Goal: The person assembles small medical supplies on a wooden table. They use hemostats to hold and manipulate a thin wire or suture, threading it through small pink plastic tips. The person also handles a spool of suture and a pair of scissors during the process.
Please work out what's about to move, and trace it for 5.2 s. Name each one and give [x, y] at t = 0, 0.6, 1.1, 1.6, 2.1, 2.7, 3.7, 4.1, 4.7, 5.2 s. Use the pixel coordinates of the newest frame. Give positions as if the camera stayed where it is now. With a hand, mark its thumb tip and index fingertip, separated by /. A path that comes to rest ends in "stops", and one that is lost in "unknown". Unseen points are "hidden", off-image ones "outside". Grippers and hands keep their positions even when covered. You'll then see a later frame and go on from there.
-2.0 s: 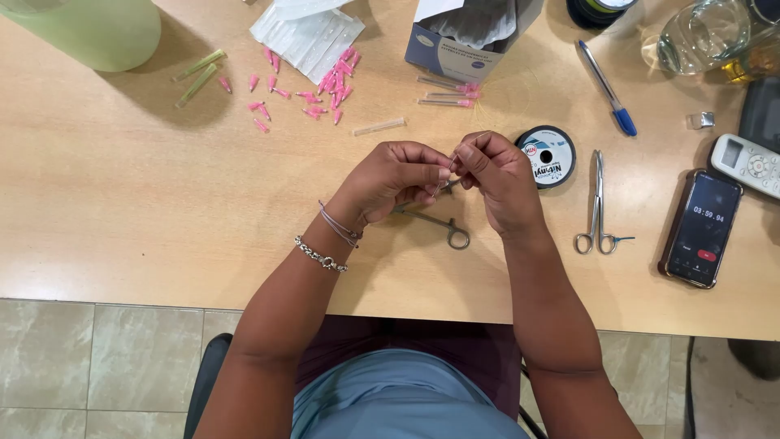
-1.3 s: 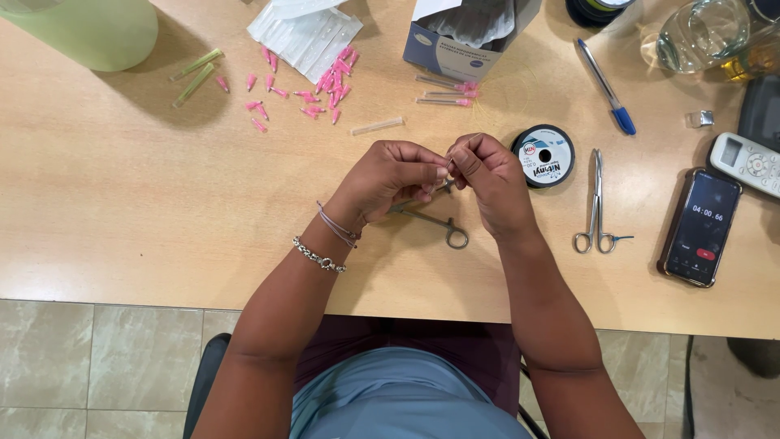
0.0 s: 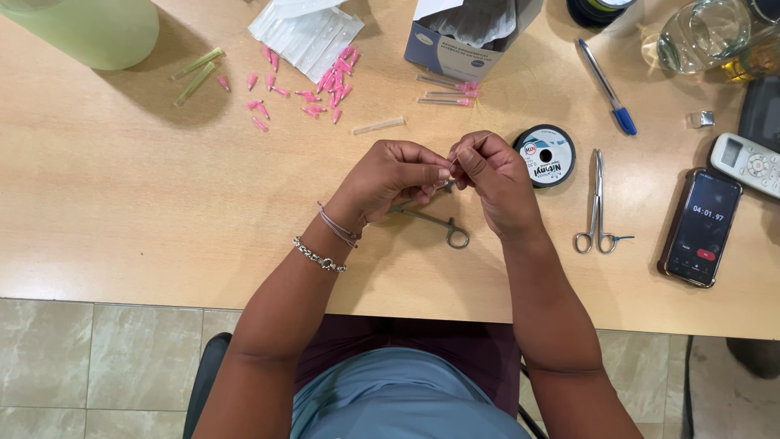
steel scissors: [597, 201] [597, 201] [597, 201] [597, 201] [597, 201] [600, 208] [491, 224] [506, 235] [604, 211] [596, 204]
thin metal needle with suture thread: [447, 173] [448, 174] [447, 172] [448, 172] [451, 183] [484, 170] [474, 178] [473, 175] [463, 178] [437, 175]
left hand: [446, 176]/[448, 167] [448, 179]/[449, 169] [447, 174]/[448, 166] [449, 175]/[448, 168] [454, 181]/[452, 175] [487, 168]/[482, 169] [473, 172]/[470, 173] [474, 171]/[471, 172] [464, 179]/[466, 174] [430, 170]/[436, 166]
right hand: [462, 147]/[460, 152] [458, 150]/[457, 156] [464, 143]/[460, 150] [462, 146]/[460, 153] [512, 181]/[512, 171] [590, 244]/[613, 231] [446, 261]/[495, 269] [466, 256]/[498, 264] [579, 263]/[643, 224] [438, 143]/[428, 139]

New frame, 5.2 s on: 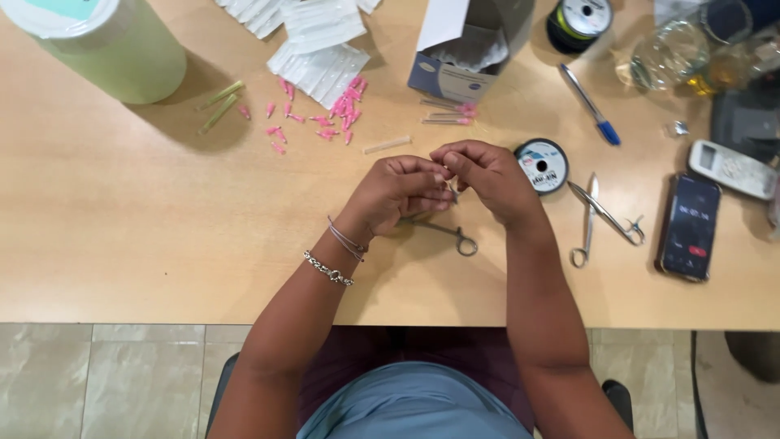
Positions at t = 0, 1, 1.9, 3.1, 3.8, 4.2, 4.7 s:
right hand: [448, 154]/[437, 152] [450, 156]/[446, 161] [453, 152]/[450, 158] [456, 154]/[450, 161] [451, 160]/[452, 167] [454, 154]/[453, 162] [457, 154]/[450, 160]

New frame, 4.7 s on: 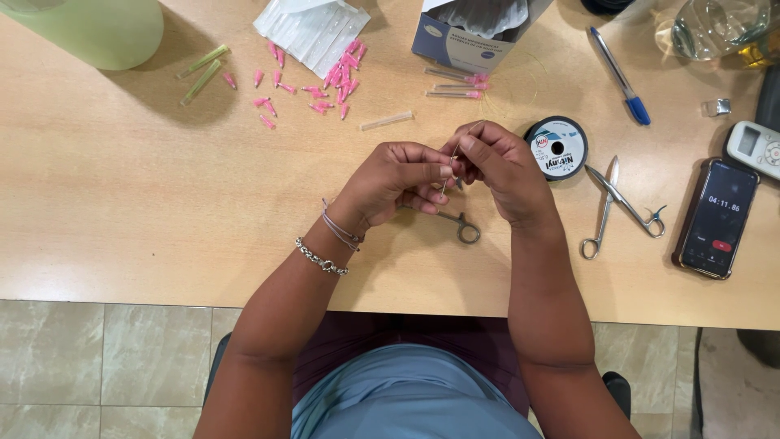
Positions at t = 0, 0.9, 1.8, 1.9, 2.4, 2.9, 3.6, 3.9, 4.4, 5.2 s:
curved steel hemostat: [439, 213] [422, 217] [496, 250] [550, 241] [593, 205] [577, 182] [586, 182] [509, 244] [486, 227] [485, 225]
thin metal needle with suture thread: [448, 171] [435, 155] [438, 161] [448, 171] [471, 210] [478, 203] [473, 199] [467, 176] [479, 191] [476, 199]
left hand: [450, 172]/[455, 166] [434, 148]/[442, 139] [440, 154]/[444, 145] [450, 168]/[456, 159] [471, 209]/[475, 204] [474, 211]/[473, 205] [471, 210]/[470, 199] [462, 192]/[462, 181] [469, 205]/[471, 190] [470, 209]/[479, 193]
right hand: [462, 136]/[454, 143] [471, 246]/[463, 201] [482, 262]/[505, 235] [474, 248]/[510, 237] [483, 204]/[524, 202] [485, 195]/[517, 187] [494, 190]/[520, 185] [500, 296]/[462, 275] [517, 273]/[450, 266] [527, 274]/[453, 269]

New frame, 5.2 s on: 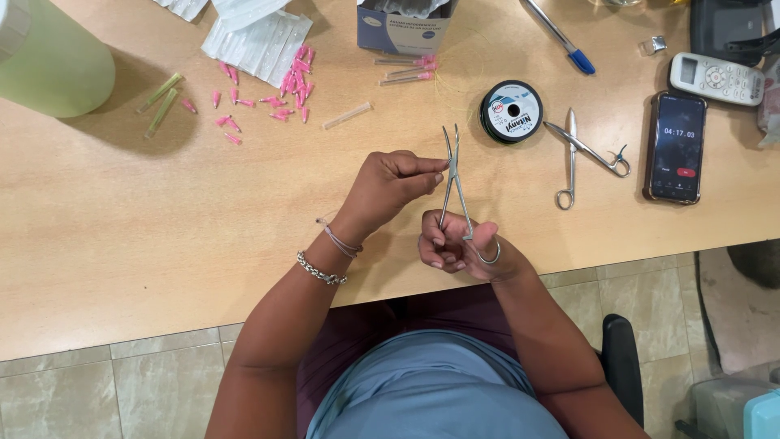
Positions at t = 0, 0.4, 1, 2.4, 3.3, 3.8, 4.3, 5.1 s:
left hand: [441, 179]/[446, 162] [437, 176]/[444, 157] [436, 165]/[442, 152] [430, 168]/[438, 154] stops
right hand: [504, 225]/[438, 240] [490, 216]/[447, 240] [501, 224]/[430, 238] [470, 206]/[448, 238] [491, 210]/[423, 233] stops

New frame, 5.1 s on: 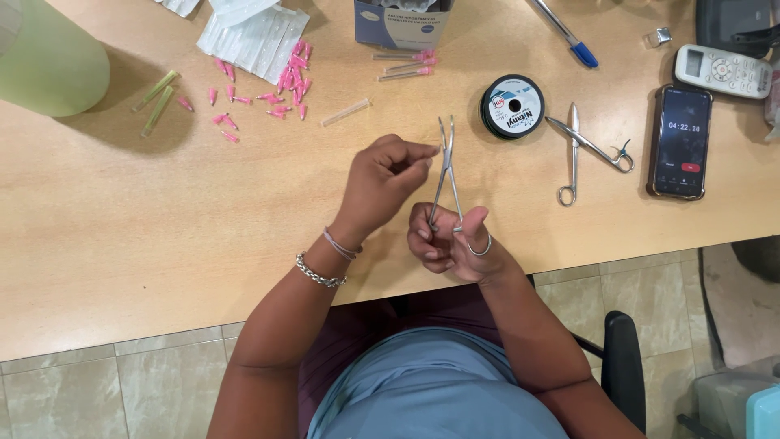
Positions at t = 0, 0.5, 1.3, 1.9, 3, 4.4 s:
curved steel hemostat: [446, 177] [460, 200] [401, 149] stops
thin metal needle with suture thread: [436, 154] [429, 154] [364, 112] [370, 115] stops
left hand: [427, 163]/[434, 148] [423, 166]/[429, 153] [356, 129]/[363, 111] [363, 130]/[369, 107] stops
right hand: [491, 206]/[426, 232] [448, 264]/[467, 250] [401, 206]/[428, 196] [405, 208]/[431, 199] [403, 203]/[434, 195] [401, 204]/[433, 194]

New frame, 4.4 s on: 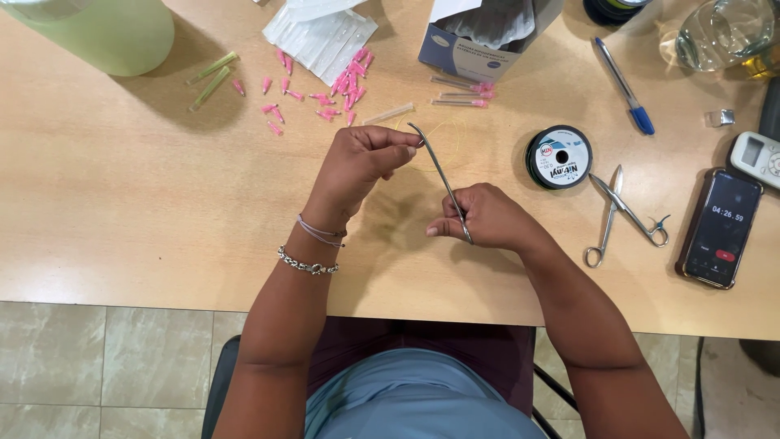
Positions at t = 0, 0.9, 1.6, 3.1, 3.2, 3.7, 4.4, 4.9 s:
curved steel hemostat: [444, 178] [448, 179] [447, 179] [471, 202] [511, 178] [435, 233] [456, 209] [451, 213]
thin metal needle with suture thread: [419, 144] [424, 145] [421, 144] [335, 81] [292, 64] [347, 86] [427, 136] [450, 165]
left hand: [414, 155]/[421, 139] [418, 154]/[424, 140] [415, 157]/[424, 141] [338, 93]/[340, 71] [303, 85]/[292, 61] [344, 93]/[346, 83] [425, 138]/[425, 130] [449, 167]/[452, 161]
right hand: [427, 230]/[461, 228] [436, 239]/[462, 232] [438, 234]/[462, 233] [474, 262]/[487, 207] [493, 219]/[527, 182] [476, 249]/[465, 226] [493, 230]/[482, 200] [464, 154]/[460, 152]

